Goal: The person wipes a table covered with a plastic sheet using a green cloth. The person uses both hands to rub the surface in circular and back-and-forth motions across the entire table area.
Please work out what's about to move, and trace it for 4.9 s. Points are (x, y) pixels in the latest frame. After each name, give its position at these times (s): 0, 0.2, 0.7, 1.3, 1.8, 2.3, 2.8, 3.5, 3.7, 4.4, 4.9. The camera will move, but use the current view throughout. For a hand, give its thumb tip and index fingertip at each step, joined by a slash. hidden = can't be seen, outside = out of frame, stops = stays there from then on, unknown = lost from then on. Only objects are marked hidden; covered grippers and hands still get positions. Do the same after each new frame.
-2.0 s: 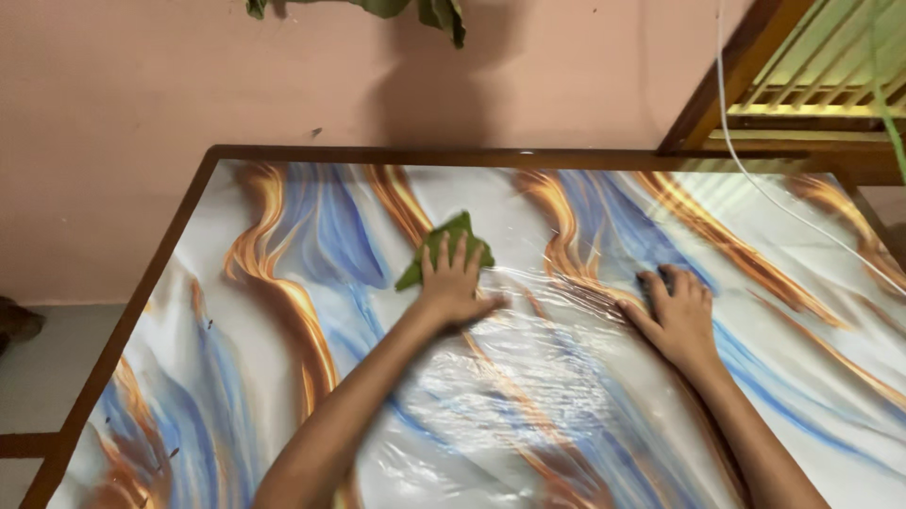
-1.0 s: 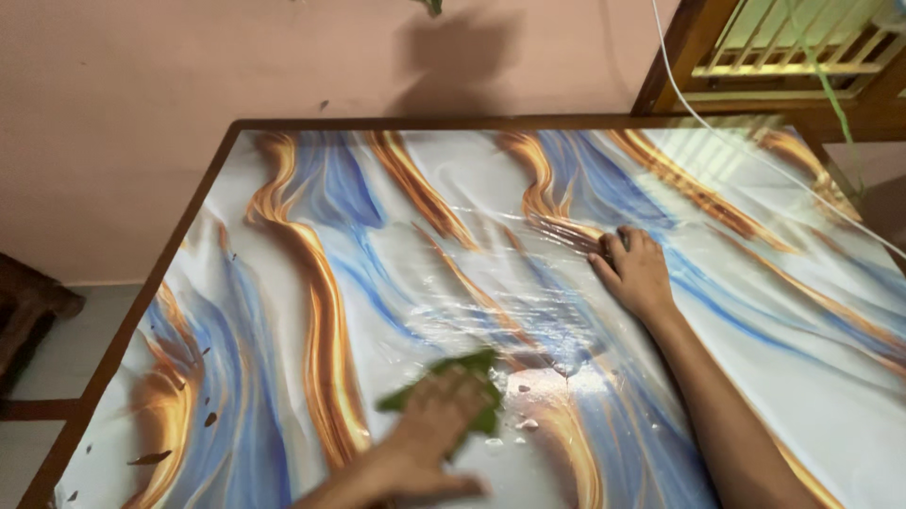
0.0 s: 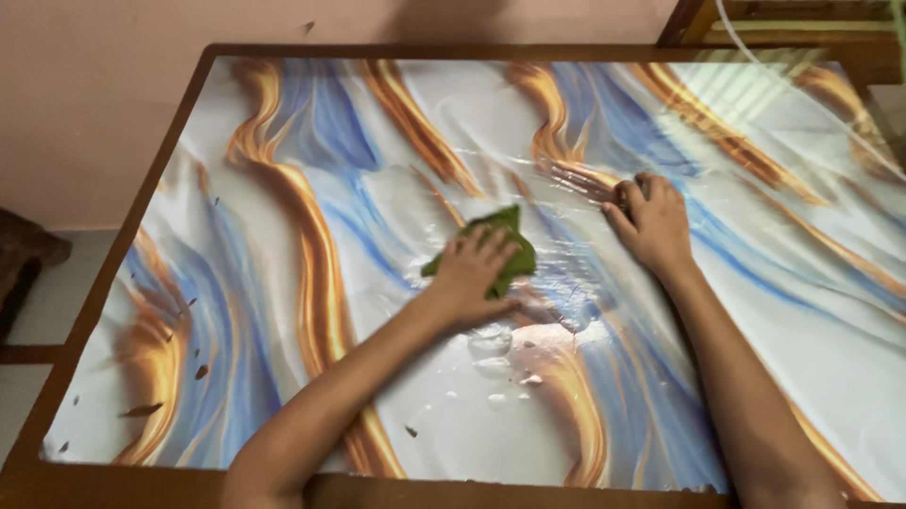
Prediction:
green cloth: (490, 250) (479, 201) (533, 240) (529, 324) (650, 292) (556, 287) (621, 127) (592, 79) (526, 86) (764, 91) (624, 95)
left hand: (520, 305)/(509, 240) (536, 250)/(504, 191) (564, 325)/(562, 242) (535, 246)/(525, 220) (500, 212)/(469, 165) (494, 201)/(460, 158) (487, 192)/(445, 155) (484, 191)/(440, 153) (481, 192)/(438, 152) (485, 192)/(443, 152) (509, 195)/(461, 153)
right hand: (605, 208)/(621, 188) (604, 213)/(620, 189) (603, 213)/(621, 187) (539, 350)/(531, 308) (652, 310)/(659, 279) (567, 326)/(563, 298) (596, 149)/(609, 117) (557, 78)/(585, 59) (492, 102)/(505, 93) (713, 94)/(742, 81) (587, 114)/(611, 99)

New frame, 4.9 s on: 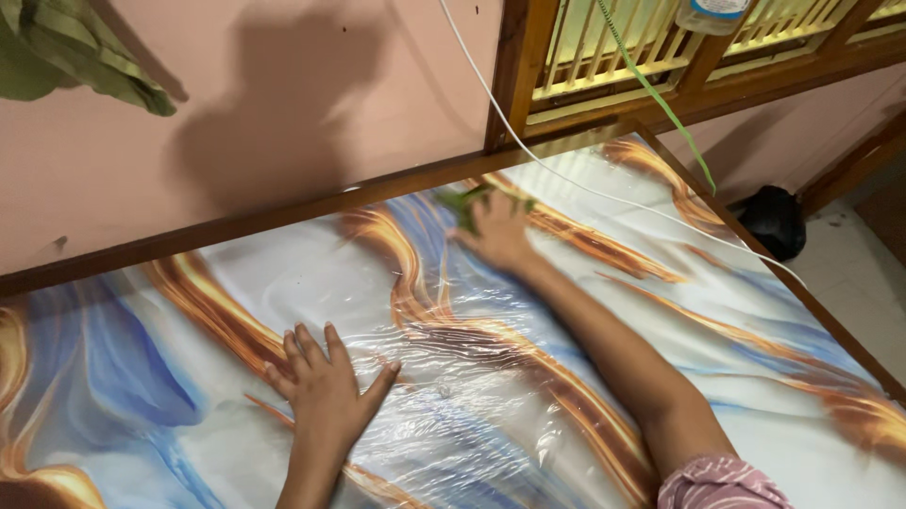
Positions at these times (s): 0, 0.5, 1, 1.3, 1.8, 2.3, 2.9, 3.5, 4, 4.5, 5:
green cloth: (483, 206) (518, 187) (637, 190) (664, 337) (673, 175) (631, 276) outside outside outside outside outside
left hand: (396, 365)/(323, 328) (396, 367)/(331, 326) (394, 363)/(334, 323) (394, 360)/(332, 320) (394, 363)/(334, 322) (395, 365)/(332, 323) (392, 360)/(333, 320) (382, 368)/(332, 330) (450, 397)/(423, 342) (747, 488)/(727, 408) (746, 489)/(726, 408)
right hand: (453, 237)/(471, 209) (513, 226)/(514, 206) (602, 220)/(622, 193) (650, 384)/(661, 330) (626, 189)/(659, 165) (625, 312)/(627, 282) (878, 508)/outside outside outside outside outside

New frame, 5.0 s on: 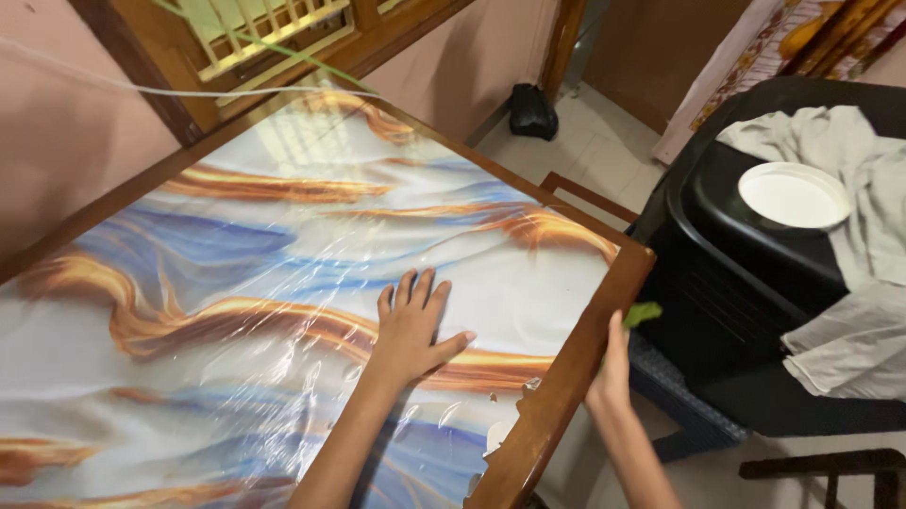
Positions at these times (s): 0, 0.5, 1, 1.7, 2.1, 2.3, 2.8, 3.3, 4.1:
green cloth: (637, 317) (654, 414) (505, 498) outside (486, 412) outside outside (379, 477) (229, 457)
left hand: (470, 338)/(445, 284) (464, 335)/(438, 286) (454, 345)/(431, 294) (364, 429)/(341, 362) (320, 471)/(297, 404) (310, 479)/(290, 410) (309, 477)/(287, 409) (177, 493)/(129, 440) outside/(103, 466)
right hand: (615, 318)/(612, 312) (627, 417)/(649, 399) outside outside (477, 482)/(479, 430) outside outside (379, 508)/(375, 445) (267, 495)/(247, 477)

